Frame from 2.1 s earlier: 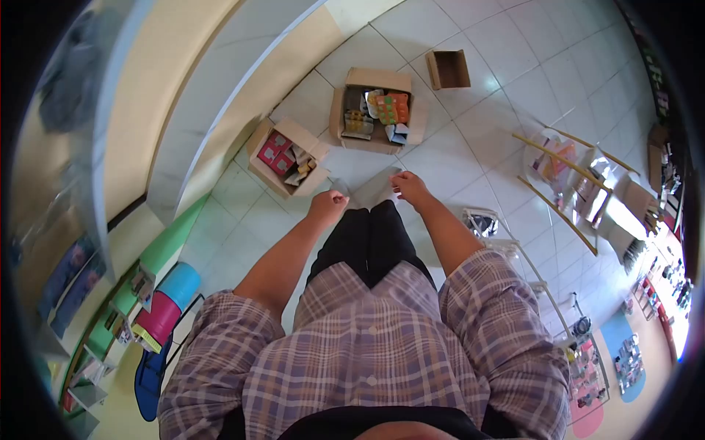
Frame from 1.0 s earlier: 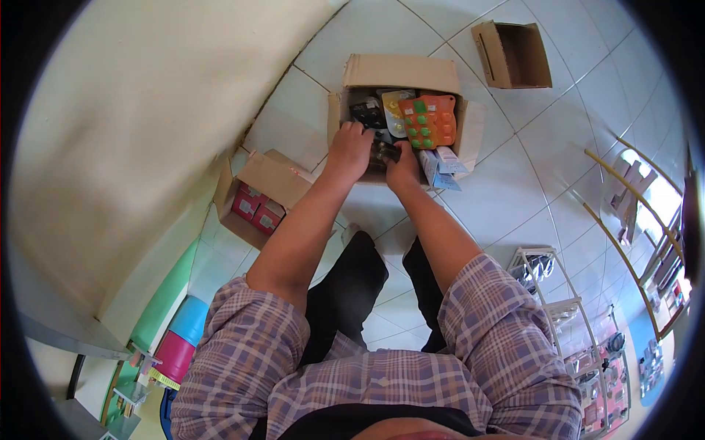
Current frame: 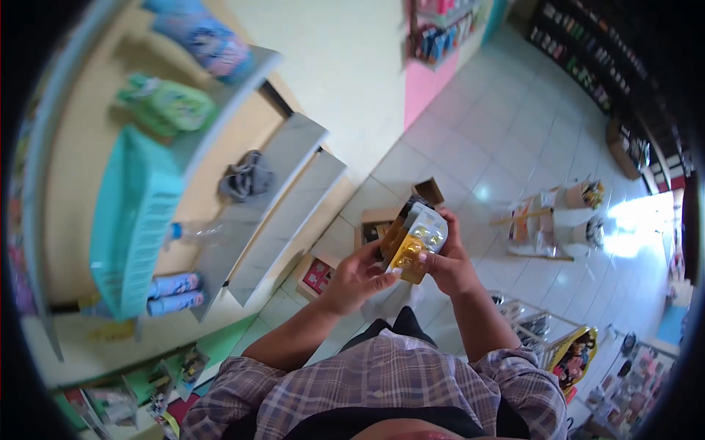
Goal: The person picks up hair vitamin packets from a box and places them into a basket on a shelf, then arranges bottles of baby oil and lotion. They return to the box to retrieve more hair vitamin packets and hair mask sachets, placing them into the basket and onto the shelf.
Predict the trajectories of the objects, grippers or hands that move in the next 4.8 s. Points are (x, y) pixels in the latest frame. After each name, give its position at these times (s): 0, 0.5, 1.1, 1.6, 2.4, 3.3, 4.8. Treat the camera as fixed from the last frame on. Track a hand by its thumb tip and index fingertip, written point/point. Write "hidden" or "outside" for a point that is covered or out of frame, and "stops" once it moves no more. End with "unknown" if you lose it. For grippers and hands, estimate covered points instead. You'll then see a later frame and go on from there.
yellow and silver blister packs: (419, 242) (268, 369) (232, 429) (178, 378) (150, 329) (87, 275) (99, 240)
yellow and black blister packs: (397, 229) (231, 350) (180, 362) (157, 366) (121, 299) (64, 238) (84, 214)
left hand: (391, 272)/(392, 240) (243, 384)/(240, 345) (212, 431)/(213, 401) (170, 397)/(148, 365) (135, 358)/(122, 325) (77, 314)/(60, 302) (64, 256)/(66, 250)
right hand: (420, 255)/(433, 212) (294, 388)/(307, 310) (237, 437)/(229, 404) (192, 396)/(180, 352) (147, 325)/(141, 277) (84, 268)/(74, 220) (104, 249)/(105, 228)

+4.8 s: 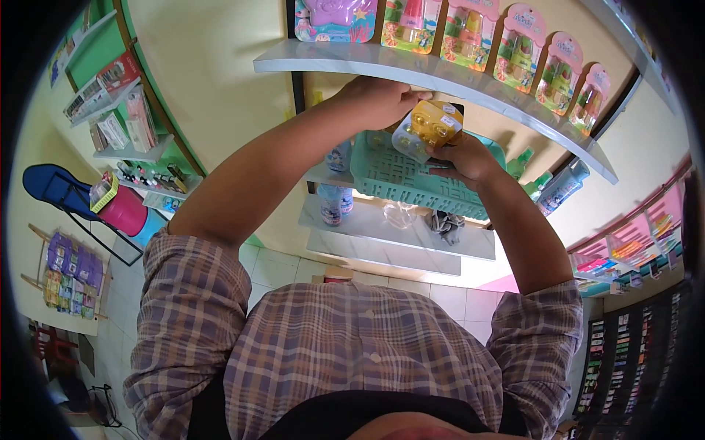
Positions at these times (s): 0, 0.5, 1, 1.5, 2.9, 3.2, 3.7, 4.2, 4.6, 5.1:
yellow and silver blister packs: (416, 132) (398, 126) (389, 132) stops
yellow and black blister packs: (448, 123) (428, 132) (439, 138) (432, 140) stops
left hand: (412, 96)/(404, 91) (394, 112)/(389, 103) (379, 98)/(380, 94) (380, 94)/(378, 85) (387, 94)/(392, 76) (389, 139)/(382, 133) (287, 273)/(276, 269) (274, 185)/(261, 168) (291, 169)/(287, 149) (294, 166)/(295, 149)
right hand: (426, 150)/(428, 139) (412, 143)/(420, 139) (436, 148)/(443, 138) (425, 153)/(449, 153) (423, 162)/(450, 170) (443, 164)/(466, 159) (408, 286)/(411, 281) (359, 266)/(362, 258) (317, 286)/(325, 274) (311, 291)/(319, 282)

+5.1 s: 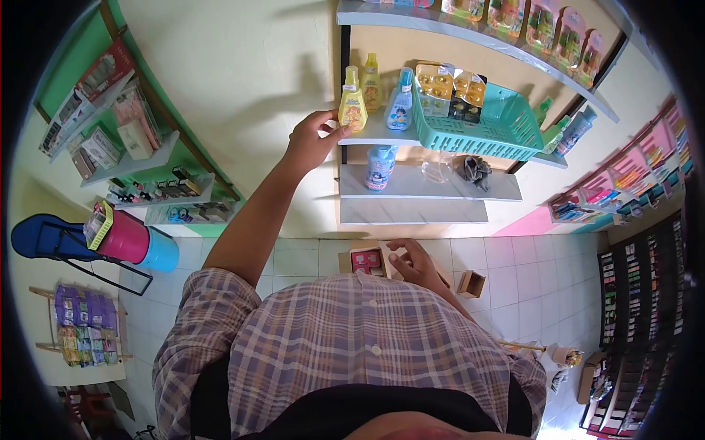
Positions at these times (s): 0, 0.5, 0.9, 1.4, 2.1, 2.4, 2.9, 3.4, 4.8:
left hand: (348, 130)/(342, 114) (348, 93)/(337, 78) (344, 84)/(352, 84) (349, 90)/(360, 84) (348, 87)/(364, 84) (344, 83)/(362, 82) (362, 98)/(364, 87) (368, 117)/(361, 96) (358, 130)/(350, 109)
right hand: (390, 255)/(391, 246) (393, 257)/(395, 245) (407, 254)/(407, 243) (405, 257)/(407, 248) (407, 261)/(408, 250) (410, 260)/(410, 251) (411, 259)/(409, 251) (414, 254)/(415, 244) (404, 117)/(414, 91)

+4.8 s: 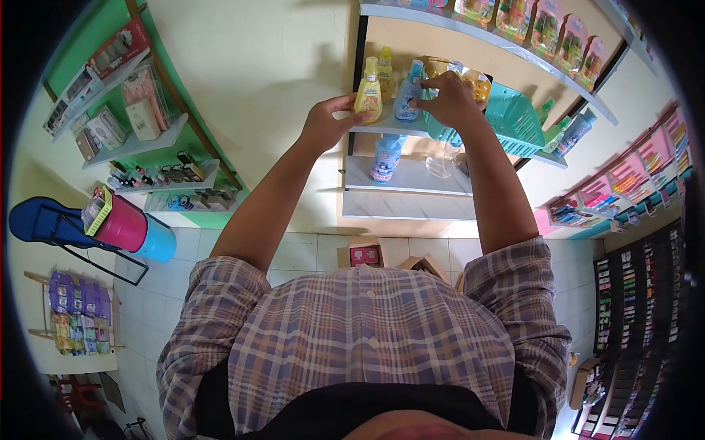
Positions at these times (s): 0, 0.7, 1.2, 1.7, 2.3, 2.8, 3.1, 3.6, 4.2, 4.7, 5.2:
yellow and silver blister pack: hidden hidden hidden (425, 279) (425, 279) (425, 279) (425, 278) (420, 279) (436, 276) (439, 281) (442, 282)
orange and green blister pack: hidden hidden hidden hidden (448, 278) (434, 279) (430, 285) (433, 286) (426, 285) stops
left hand: (368, 118)/(361, 98) (288, 305)/(282, 307) (310, 271)/(301, 275) (369, 314)/(362, 310) (418, 291)/(412, 287) (422, 282)/(417, 276) (425, 281)/(419, 277) (416, 281)/(413, 279) (428, 271)/(428, 270) (417, 273)/(416, 272) (425, 282)/(421, 274)
right hand: (413, 108)/(423, 85) (446, 293)/(451, 291) (451, 336)/(454, 340) (461, 350)/(462, 351) (447, 307)/(447, 310) (431, 279)/(433, 276) (432, 284)/(432, 281) (437, 289)/(438, 288) (434, 278)/(434, 276) (438, 282)/(436, 281) (440, 283)/(440, 282)

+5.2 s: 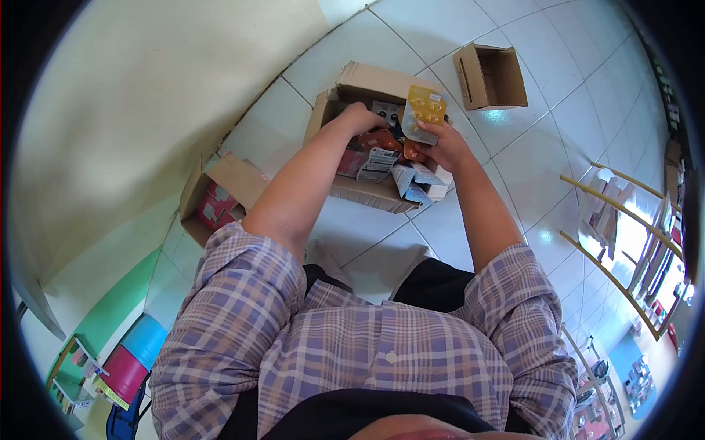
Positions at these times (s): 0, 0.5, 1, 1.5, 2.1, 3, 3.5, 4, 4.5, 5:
yellow and silver blister pack: (424, 114) (434, 112) (454, 112) (447, 111) (457, 105) (447, 113) (417, 117) (436, 111) (427, 123) (432, 99)
yellow and black blister pack: hidden (408, 119) (408, 119) (411, 118) (383, 120) hidden hidden hidden (378, 126) (418, 123)
black and silver blister pack: (386, 114) (385, 117) (394, 115) (397, 114) (363, 100) (378, 112) (386, 118) (400, 133) hidden hidden
left hand: (384, 137)/(365, 120) (407, 139)/(387, 126) (416, 142)/(377, 117) (417, 141)/(385, 120) (369, 120)/(350, 101) (352, 108)/(348, 85) (385, 136)/(374, 102) (386, 131)/(379, 121) (377, 92)/(375, 90) (402, 96)/(389, 100)
right hand: (419, 122)/(417, 115) (430, 119)/(426, 111) (450, 117)/(444, 110) (441, 118)/(436, 108) (453, 110)/(443, 100) (443, 120)/(429, 113) (418, 120)/(406, 121) (433, 115)/(432, 118) (427, 125)/(422, 114) (418, 114)/(419, 104)

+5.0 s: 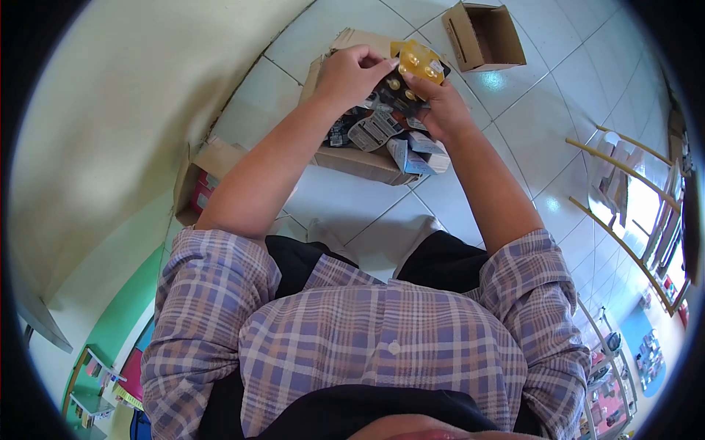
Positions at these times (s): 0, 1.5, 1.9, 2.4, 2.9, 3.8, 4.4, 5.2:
yellow and silver blister pack: (422, 59) (437, 60) (440, 63) (441, 63) (439, 64) (430, 57) (612, 37) hidden
yellow and black blister pack: (408, 81) (441, 83) (446, 85) (448, 87) (447, 87) (435, 84) (509, 14) hidden
orange and green blister pack: (374, 130) (374, 130) (374, 130) (374, 130) (374, 130) (364, 118) hidden hidden
pink blister pack: (319, 130) (319, 130) (322, 127) (344, 78) (351, 87) hidden hidden hidden
left hand: (389, 57)/(376, 65) (354, 87)/(346, 81) (319, 121)/(313, 103) (327, 97)/(322, 90) (360, 141)/(345, 120) (380, 93)/(372, 81) (446, 2)/(430, 9) unknown
right hand: (407, 74)/(409, 66) (442, 78)/(431, 76) (445, 79)/(436, 77) (447, 81)/(439, 77) (445, 82)/(437, 79) (435, 80)/(430, 70) (625, 59)/(562, 18) unknown

